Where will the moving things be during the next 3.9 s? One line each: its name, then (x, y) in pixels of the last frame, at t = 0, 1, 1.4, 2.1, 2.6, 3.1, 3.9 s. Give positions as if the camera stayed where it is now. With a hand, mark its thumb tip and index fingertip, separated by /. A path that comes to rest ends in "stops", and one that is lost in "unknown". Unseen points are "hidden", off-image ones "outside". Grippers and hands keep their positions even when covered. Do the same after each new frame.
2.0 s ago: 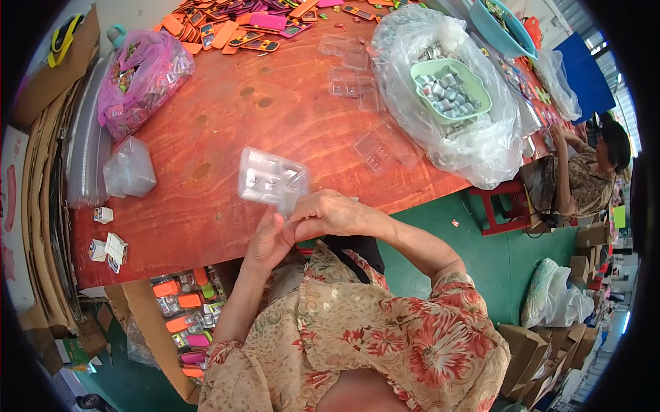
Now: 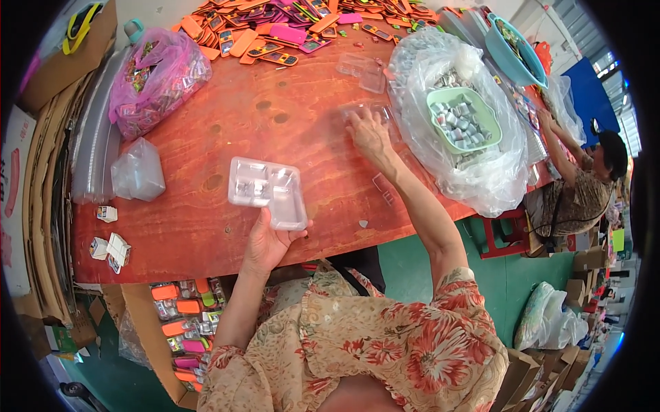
thin stack of clear plastic trays: (270, 190) (256, 185) (251, 185) (248, 184) (251, 185) (251, 166) (239, 198)
clear plastic tray: hidden (273, 125) (317, 74) (302, 80) stops
left hand: (262, 207)/(290, 194) (255, 205)/(276, 191) (252, 205)/(274, 190) (246, 204)/(270, 191) (246, 204)/(273, 191) (255, 186)/(272, 173) (242, 224)/(258, 200)
right hand: (349, 132)/(351, 118) (298, 118)/(304, 119) (299, 149)/(295, 135) (300, 102)/(299, 95) (367, 87)/(366, 83) (287, 203)/(282, 192) (333, 155)/(331, 149)

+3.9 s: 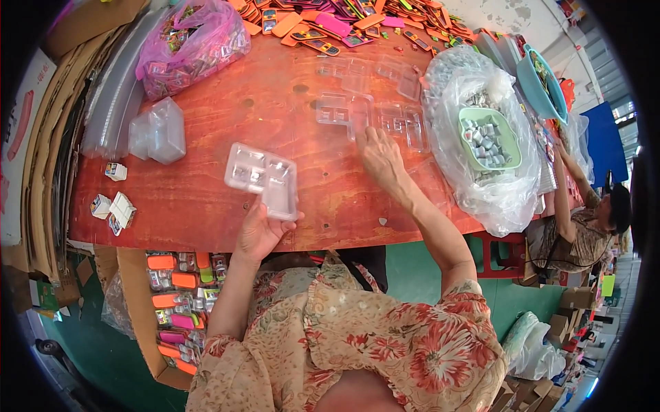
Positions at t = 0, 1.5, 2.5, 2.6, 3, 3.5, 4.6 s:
thin stack of clear plastic trays: (264, 178) (277, 194) (239, 156) (238, 154) (242, 141) (236, 147) (238, 159)
clear plastic tray: hidden hidden (279, 74) (278, 75) (262, 92) (284, 61) (284, 61)
left hand: (264, 205)/(282, 184) (279, 232)/(287, 200) (238, 176)/(253, 156) (237, 175)/(251, 155) (240, 158)/(255, 142) (238, 168)/(259, 154) (244, 192)/(257, 170)
right hand: (363, 153)/(361, 146) (309, 248)/(311, 235) (297, 99)/(301, 96) (296, 104)/(300, 101) (285, 120)/(287, 118) (266, 170)/(266, 164) (267, 206)/(266, 200)

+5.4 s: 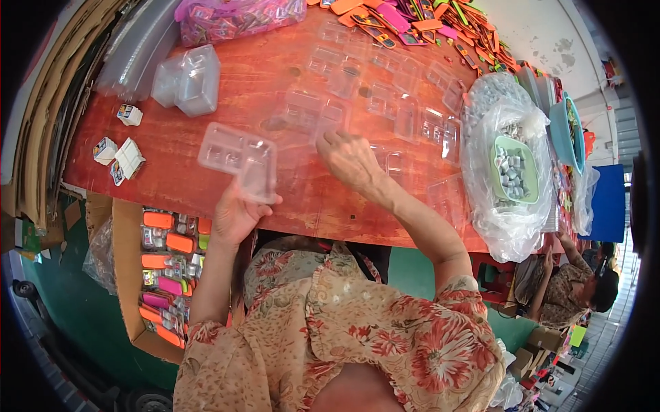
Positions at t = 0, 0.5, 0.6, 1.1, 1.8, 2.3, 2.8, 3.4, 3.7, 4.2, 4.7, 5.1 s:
thin stack of clear plastic trays: (242, 158) (273, 162) (278, 166) (281, 159) (227, 181) (183, 199) (183, 180) (186, 172) (165, 161) (191, 142) (203, 148) (199, 140)
thick stack of clear plastic trays: (188, 80) (188, 80) (188, 80) (188, 80) (188, 80) (188, 80) (208, 76) (128, 40) stops
clear plastic tray: (384, 164) (395, 172) (397, 171) (395, 180) (395, 180) (395, 180) hidden hidden hidden hidden hidden hidden
left hand: (237, 182)/(258, 161) (266, 194)/(288, 169) (271, 197)/(292, 173) (282, 199)/(299, 169) (228, 208)/(245, 179) (188, 229)/(199, 195) (188, 208)/(203, 176) (189, 198)/(204, 167) (171, 183)/(185, 154) (193, 173)/(217, 145) (207, 172)/(219, 145) (208, 167)/(220, 140)
right hand: (331, 153)/(332, 147) (376, 191)/(381, 177) (376, 192)/(381, 177) (301, 219)/(299, 212) (316, 219)/(319, 215) (267, 166)/(265, 122) (228, 79)/(235, 75) (134, 20)/(156, 15) (144, 113)/(143, 99) (222, 182)/(225, 174) (276, 72)/(282, 69) (237, 185)/(231, 175)

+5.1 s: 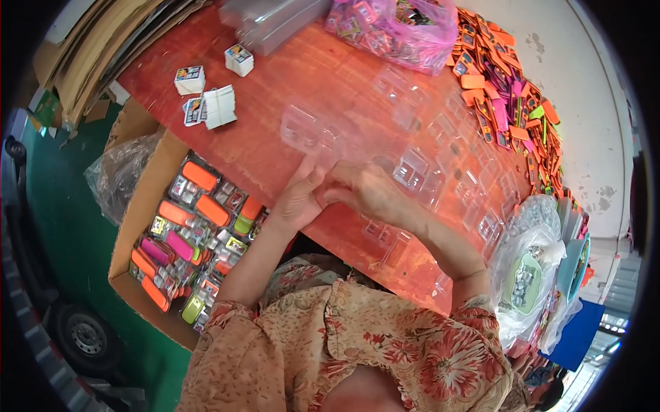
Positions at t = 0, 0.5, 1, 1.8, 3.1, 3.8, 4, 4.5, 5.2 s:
thin stack of clear plastic trays: (313, 136) (333, 137) hidden hidden hidden hidden hidden hidden hidden
thick stack of clear plastic trays: outside outside outside (295, 30) (209, 164) (217, 189) (184, 210) (131, 138) (157, 78)
thin stack of clear plastic trays: hidden hidden hidden hidden (266, 144) (306, 127) (307, 130) (311, 137) (285, 128)
left hand: (315, 170)/(323, 144) (312, 165)/(329, 159) (295, 167)/(301, 153) (253, 69)/(304, 50) (210, 186)/(239, 159) (218, 218)/(259, 181) (193, 239)/(223, 195) (137, 152)/(154, 137) (147, 81)/(156, 100)
right hand: (332, 202)/(330, 188) (346, 173)/(349, 170) (298, 28)/(307, 7) (316, 81)/(312, 56) (297, 185)/(298, 180) (330, 173)/(328, 170) (329, 179)/(329, 174) (332, 182)/(333, 176) (305, 180)/(309, 171)

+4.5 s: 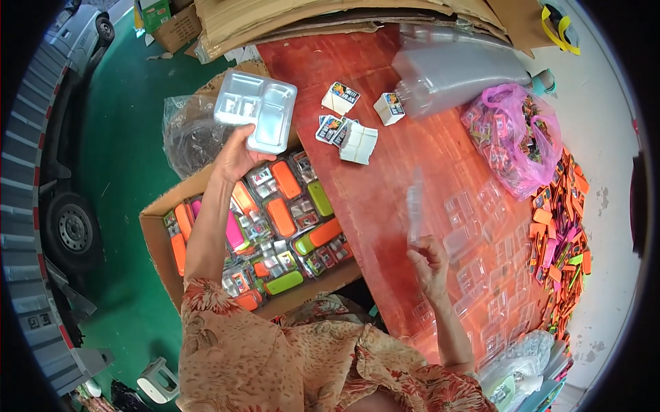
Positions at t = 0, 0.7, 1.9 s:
thick stack of clear plastic trays: (258, 108) (305, 68) (329, 85)
thin stack of clear plastic trays: (415, 208) (401, 190) (370, 239)
left hand: (252, 122)/(272, 119) (291, 62)/(284, 83) (358, 267)/(376, 243)
right hand: (411, 254)/(414, 250) (394, 242)/(400, 237) (427, 273)/(428, 278)

